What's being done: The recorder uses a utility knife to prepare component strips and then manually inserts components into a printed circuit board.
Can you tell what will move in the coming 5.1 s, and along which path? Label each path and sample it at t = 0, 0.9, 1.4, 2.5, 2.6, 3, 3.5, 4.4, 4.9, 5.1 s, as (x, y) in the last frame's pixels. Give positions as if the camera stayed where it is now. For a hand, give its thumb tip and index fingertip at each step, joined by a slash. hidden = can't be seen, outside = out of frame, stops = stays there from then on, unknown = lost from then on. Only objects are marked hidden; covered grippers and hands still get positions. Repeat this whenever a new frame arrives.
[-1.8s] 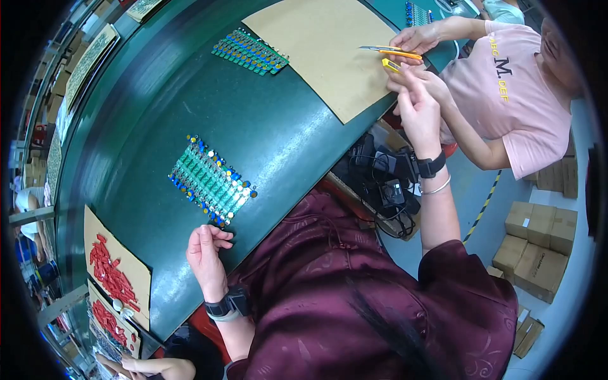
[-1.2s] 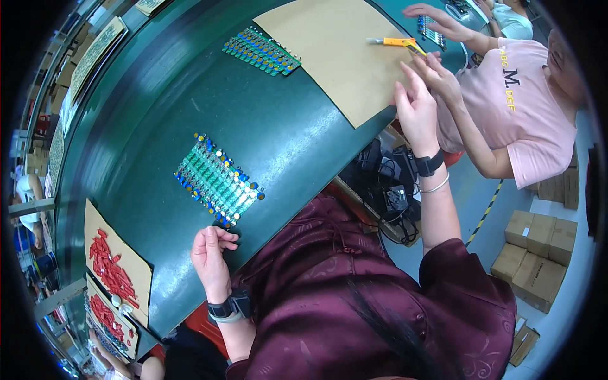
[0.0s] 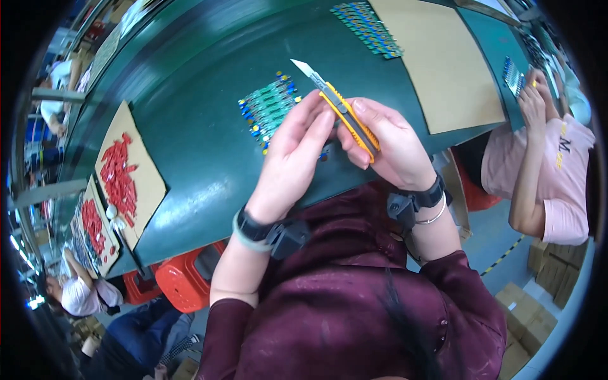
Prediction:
yellow utility knife: (346, 113) (293, 131) (305, 144) (298, 134) (298, 134) (299, 132) (299, 130) (311, 120) (315, 113) (316, 111)
short worn knife blade: (303, 67) (256, 107) hidden hidden hidden hidden hidden hidden hidden hidden
left hand: (322, 112)/(326, 94) (276, 118)/(305, 110) (295, 130)/(311, 114) (273, 113)/(308, 102) (272, 112)/(306, 101) (274, 113)/(307, 99) (274, 110)/(308, 100) (288, 98)/(316, 90) (297, 94)/(326, 89) (296, 91)/(326, 88)
right hand: (362, 101)/(332, 107) (305, 139)/(297, 141) (320, 136)/(306, 147) (310, 127)/(296, 144) (310, 127)/(296, 143) (310, 128)/(297, 142) (311, 129)/(297, 142) (326, 128)/(308, 139) (331, 126)/(314, 135) (333, 130)/(317, 140)

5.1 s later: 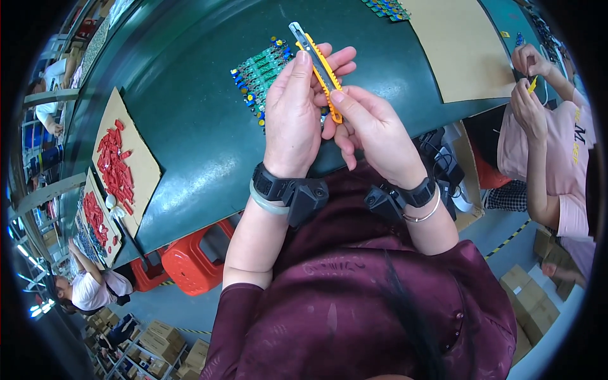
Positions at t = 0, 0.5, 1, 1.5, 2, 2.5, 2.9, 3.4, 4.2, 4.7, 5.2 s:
yellow utility knife: (318, 70) (323, 57) (302, 32) (302, 39) (304, 41) (305, 40) (323, 47) (319, 57) (337, 71) (350, 83) (342, 83)
short worn knife blade: hidden hidden (365, 69) (370, 64) (385, 62) (398, 105) (398, 105) (396, 102) (402, 61) stops
small metal knife slider: hidden hidden hidden hidden hidden hidden (414, 93) (423, 92) (436, 91) hidden hidden
left hand: (294, 49)/(329, 48) (297, 36)/(326, 33) (278, 14)/(303, 10) (278, 25)/(303, 19) (278, 27)/(304, 22) (280, 24)/(306, 20) (303, 28)/(328, 22) (305, 47)/(328, 33) (335, 63)/(351, 57) (353, 77)/(368, 73) (345, 79)/(358, 74)
right hand: (339, 92)/(321, 105) (354, 94)/(335, 107) (382, 83)/(365, 94) (387, 77)/(368, 87) (398, 67)/(397, 57) (430, 72)/(430, 64) (428, 97)/(409, 91) (412, 129)/(407, 121) (443, 98)/(431, 88) (482, 103)/(477, 94) (480, 88)/(479, 82)

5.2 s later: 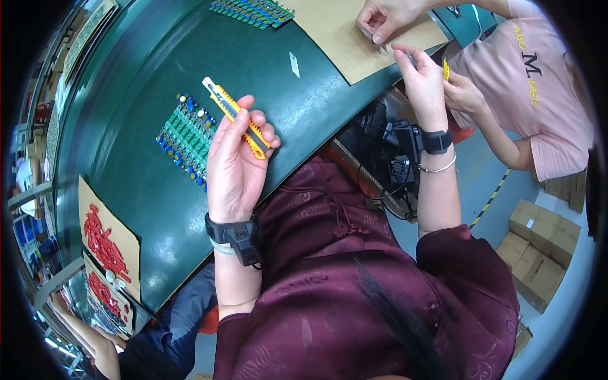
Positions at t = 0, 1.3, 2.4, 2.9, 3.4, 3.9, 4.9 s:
yellow utility knife: (237, 117) hidden (250, 118) (239, 128) (228, 127) (217, 136) (207, 138)
long new knife blade: hidden (388, 61) (332, 75) (303, 89) (306, 90) (289, 98) (252, 126)
small metal knife slider: hidden hidden (364, 78) (336, 92) hidden hidden (287, 121)
right hand: (398, 50)/(397, 44) (389, 53)/(379, 57) (343, 77)/(340, 84) (310, 91)/(312, 98) (320, 89)/(324, 93) (299, 100)/(299, 107) (262, 129)/(265, 133)

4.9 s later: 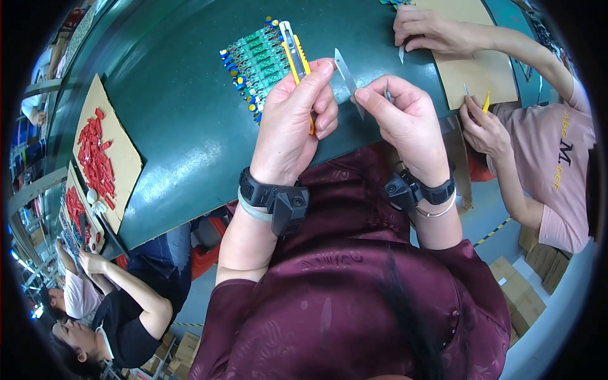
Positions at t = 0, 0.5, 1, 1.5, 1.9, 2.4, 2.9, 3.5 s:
yellow utility knife: (299, 71) (289, 77) (265, 84) (297, 88) (291, 95) (299, 89) (287, 80) (273, 84)
long new knife blade: (349, 83) (345, 59) (330, 85) (331, 98) (328, 106) (330, 86) (332, 66) (303, 63)
small metal knife slider: (388, 95) hidden hidden hidden hidden hidden (372, 99) (330, 94)
left hand: (322, 64)/(332, 66) (308, 69)/(325, 72) (286, 75)/(303, 85) (319, 103)/(315, 103) (319, 115)/(314, 118) (323, 105)/(320, 107) (317, 87)/(322, 88) (297, 84)/(309, 84)
right hand: (360, 91)/(358, 96) (355, 72)/(351, 65) (366, 80)/(356, 68) (370, 97)/(356, 88) (368, 104)/(362, 98) (369, 110)/(358, 96) (359, 98)/(347, 95) (343, 94)/(324, 88)

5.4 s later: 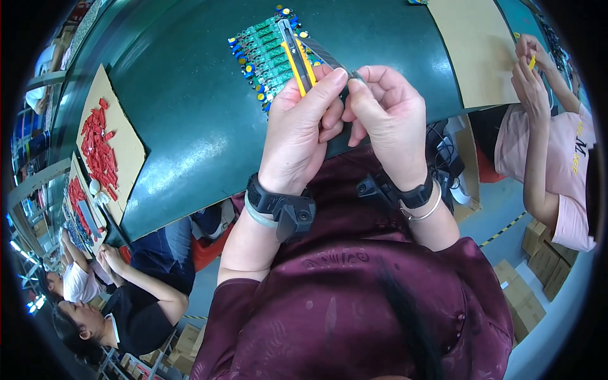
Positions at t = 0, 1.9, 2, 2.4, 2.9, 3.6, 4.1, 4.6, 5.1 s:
yellow utility knife: (300, 66) (286, 70) (286, 71) (290, 71) (305, 70) (247, 60) (265, 63) stops
long new knife blade: (325, 56) (316, 54) (316, 55) (321, 57) (338, 51) (324, 108) (325, 107) stops
small metal knife slider: (356, 78) (350, 83) (350, 83) (350, 82) (359, 77) (352, 131) (350, 129) stops
left hand: (334, 72)/(340, 76) (324, 64)/(331, 73) (324, 63)/(330, 73) (333, 69)/(329, 72) (306, 60)/(327, 62) (214, 62)/(243, 37) (223, 62)/(251, 39) (221, 63)/(247, 37) (227, 62)/(253, 37)

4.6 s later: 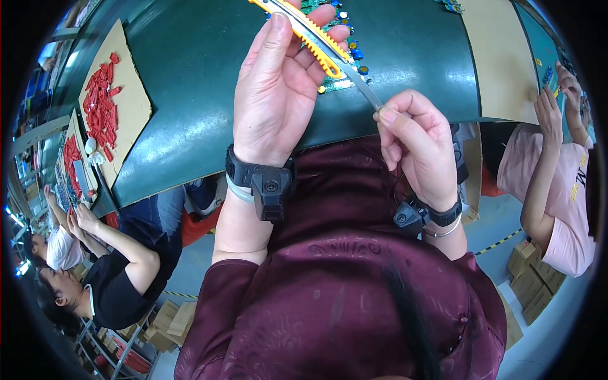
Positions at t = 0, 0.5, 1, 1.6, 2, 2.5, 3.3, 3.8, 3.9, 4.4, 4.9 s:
yellow utility knife: (306, 30) (310, 33) (333, 41) (342, 45) (352, 50) (354, 51) (359, 52) (377, 59) (382, 60) stops
long new knife blade: (358, 83) (358, 81) (354, 63) (356, 61) (360, 58) (348, 55) (360, 53) (377, 55) (381, 48) (385, 56) (384, 55)
small metal knife slider: (379, 108) (378, 107) (372, 93) (376, 93) (378, 88) (369, 88) (375, 87) (386, 91) stops
left hand: (263, 20)/(291, 4) (270, 20)/(297, 4) (301, 24)/(324, 10) (315, 27)/(332, 17) (327, 33)/(344, 22) unknown
right hand: (386, 108)/(381, 116) (386, 108)/(379, 115) (382, 97)/(374, 100) (391, 99)/(377, 81) (388, 97)/(386, 63) (380, 107)/(381, 69) (388, 110)/(386, 77) (396, 110)/(398, 62) (394, 112)/(395, 60) (391, 116)/(400, 63) (388, 112)/(402, 69)

